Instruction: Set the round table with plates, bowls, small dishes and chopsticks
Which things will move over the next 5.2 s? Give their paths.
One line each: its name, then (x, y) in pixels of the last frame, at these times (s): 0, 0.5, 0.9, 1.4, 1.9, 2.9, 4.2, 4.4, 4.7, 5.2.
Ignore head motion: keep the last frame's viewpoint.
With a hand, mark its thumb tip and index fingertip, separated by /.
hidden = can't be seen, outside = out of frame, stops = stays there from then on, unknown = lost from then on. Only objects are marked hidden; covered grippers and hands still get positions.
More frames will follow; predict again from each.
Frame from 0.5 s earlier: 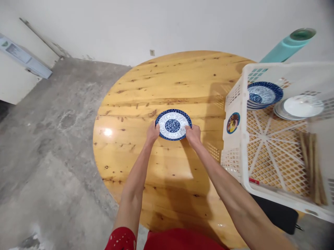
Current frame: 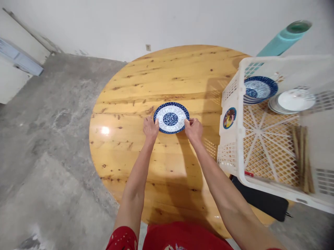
blue and white patterned plate: (171, 118) (169, 117) (171, 117) (164, 167) (158, 189) (160, 186) (161, 186) (160, 187) (158, 190) (158, 190)
left hand: (156, 119)/(152, 118) (155, 119)/(153, 119) (153, 120)/(153, 121) (144, 168)/(142, 172) (140, 184)/(138, 188) (141, 184)/(142, 188) (146, 180)/(143, 186) unknown
right hand: (185, 120)/(186, 121) (183, 121)/(186, 122) (187, 121)/(187, 122) (182, 172)/(186, 175) (175, 201)/(179, 206) (187, 203)/(186, 206) (175, 194)/(175, 198) (174, 195)/(173, 200) (187, 214)/(184, 215) (182, 228)/(179, 227)

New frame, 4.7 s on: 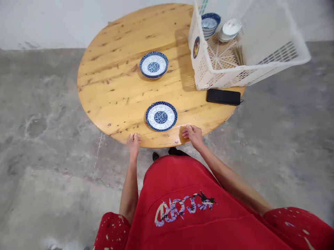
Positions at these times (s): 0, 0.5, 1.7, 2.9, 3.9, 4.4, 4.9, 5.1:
blue and white patterned plate: hidden hidden hidden hidden (153, 64) (156, 68) (142, 81) (127, 91)
left hand: (136, 134)/(138, 136) (134, 148)/(137, 148) (138, 129)/(141, 131) (146, 116)/(142, 120) (140, 70)/(138, 70) (143, 70)/(142, 71) (128, 85)/(126, 88) (113, 95)/(112, 97)
right hand: (185, 125)/(184, 129) (185, 135)/(182, 137) (181, 111)/(180, 114) (173, 112)/(173, 116) unknown

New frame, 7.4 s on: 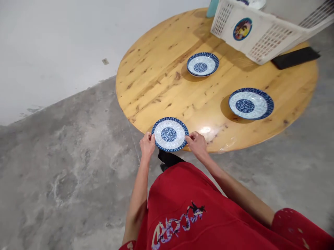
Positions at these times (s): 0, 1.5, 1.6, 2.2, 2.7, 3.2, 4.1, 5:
blue and white patterned plate: (170, 135) (173, 110) stops
left hand: (153, 136)/(152, 140) (156, 105)/(155, 111) unknown
right hand: (186, 137)/(188, 140) (189, 118)/(185, 123) (190, 118)/(186, 123) (184, 119)/(181, 124) (184, 121)/(182, 123) (185, 120)/(183, 122) (183, 120)/(181, 123) (182, 120)/(180, 124)

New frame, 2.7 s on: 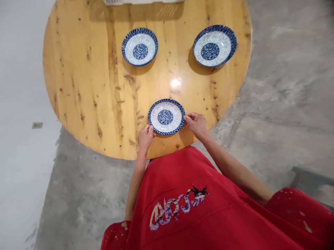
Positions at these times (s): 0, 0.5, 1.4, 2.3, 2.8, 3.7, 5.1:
right hand: (184, 117)/(184, 120) (184, 115)/(184, 118) (182, 117)/(183, 120) (181, 118)/(182, 122) (181, 117)/(182, 121) (179, 119)/(181, 122) (197, 116)/(196, 121)

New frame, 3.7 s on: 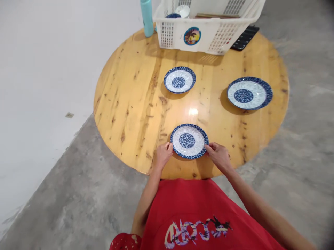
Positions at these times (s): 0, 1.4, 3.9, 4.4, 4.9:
blue and white patterned plate: hidden hidden (180, 82) (182, 83) (179, 96)
left hand: (171, 145)/(172, 152) (173, 146)/(173, 153) (163, 93)/(162, 93) unknown
right hand: (205, 146)/(205, 150) (225, 149)/(222, 154) (195, 84)/(195, 81) (197, 85)/(197, 83) (193, 100)/(192, 99)

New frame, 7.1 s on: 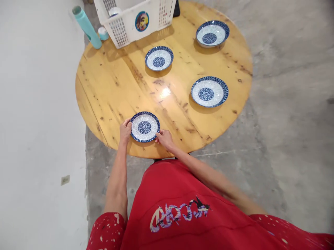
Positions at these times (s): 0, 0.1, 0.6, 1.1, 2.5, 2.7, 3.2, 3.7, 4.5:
left hand: (132, 123)/(134, 120) (131, 124)/(133, 122) (134, 134)/(134, 139) (133, 134)/(134, 138) (130, 135)/(130, 140) (129, 134)/(130, 139) (131, 133)/(132, 138) (131, 133)/(132, 137) (131, 134)/(130, 139)
right hand: (157, 135)/(155, 137) (158, 134)/(157, 137) (156, 133)/(155, 137) (156, 133)/(155, 136) (153, 138)/(151, 140) (150, 135)/(149, 139) (151, 132)/(152, 138) (204, 108)/(201, 111) (207, 107)/(205, 106)

